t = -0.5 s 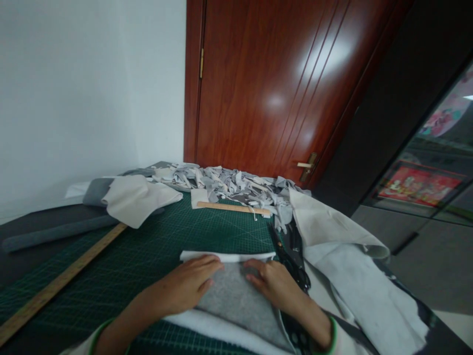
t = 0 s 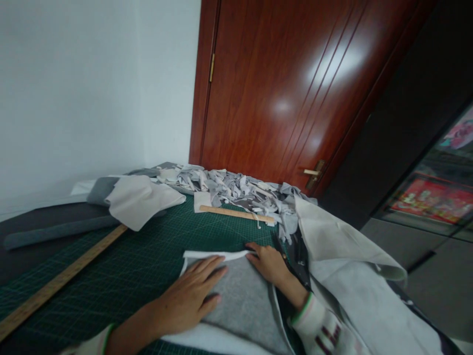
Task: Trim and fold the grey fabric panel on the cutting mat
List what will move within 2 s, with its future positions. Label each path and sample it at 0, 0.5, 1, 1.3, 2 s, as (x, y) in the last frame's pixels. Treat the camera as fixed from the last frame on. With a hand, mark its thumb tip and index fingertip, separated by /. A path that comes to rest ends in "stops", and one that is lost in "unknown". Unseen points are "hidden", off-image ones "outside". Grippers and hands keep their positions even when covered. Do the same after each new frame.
left hand: (215, 297)/(229, 271) (215, 300)/(230, 273) (218, 298)/(224, 265) (209, 276)/(215, 250) (213, 261)/(216, 259)
right hand: (249, 254)/(247, 247) (244, 234)/(239, 234) (237, 265)/(233, 255) (240, 247)/(242, 259) (265, 246)/(277, 271)

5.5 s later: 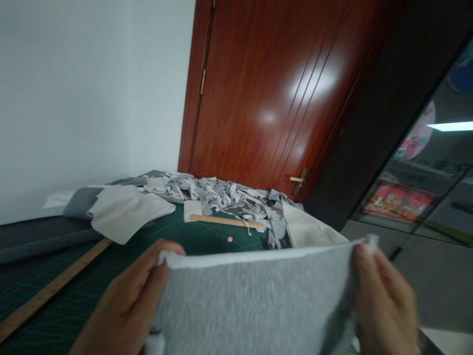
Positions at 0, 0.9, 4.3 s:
grey fabric panel: (255, 308) (216, 320) (192, 334)
right hand: (350, 255)/(338, 254) (226, 337)/(235, 293) (232, 337)/(225, 315)

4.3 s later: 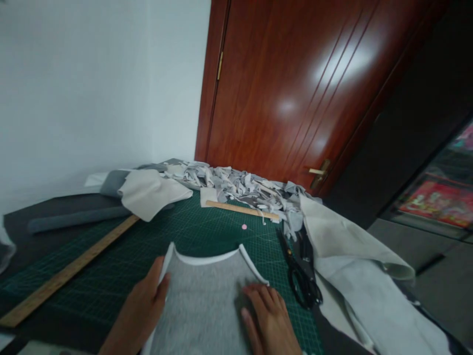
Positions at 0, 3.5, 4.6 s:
grey fabric panel: (207, 306) hidden (187, 316)
right hand: (244, 314)/(237, 294) (210, 288)/(199, 289) (214, 327)/(215, 279)

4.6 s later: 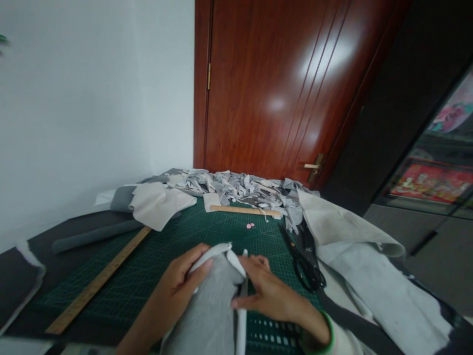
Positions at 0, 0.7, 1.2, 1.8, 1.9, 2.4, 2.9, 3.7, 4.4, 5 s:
grey fabric panel: (211, 306) (233, 275) (254, 295) (237, 293) (235, 291) (238, 285) (232, 286) (233, 278) (240, 280) (221, 275)
left hand: (211, 261)/(214, 268) (192, 205)/(194, 204) unknown
right hand: (234, 313)/(230, 274) (326, 259)/(310, 252) (302, 226)/(296, 227) (242, 318)/(233, 284) (238, 313)/(231, 281) (270, 287)/(268, 266) (251, 285)/(248, 255) (244, 261)/(244, 244) (270, 250)/(269, 242) (268, 286)/(261, 274)

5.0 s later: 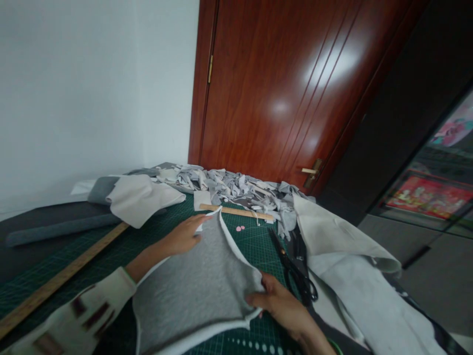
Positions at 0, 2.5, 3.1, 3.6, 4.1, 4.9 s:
grey fabric panel: (200, 284) (244, 304) (225, 243) (218, 259) stops
left hand: (197, 235)/(211, 218) (197, 259)/(206, 257) (199, 268)/(214, 261) (249, 278)/(258, 263) (272, 317)/(264, 259) (274, 328)/(264, 264)

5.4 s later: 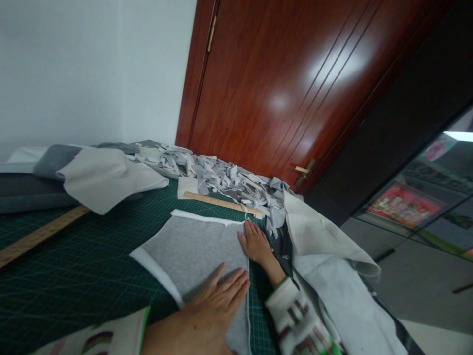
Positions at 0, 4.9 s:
grey fabric panel: (203, 258) (206, 267)
right hand: (240, 234)/(246, 223) (287, 290)/(290, 285)

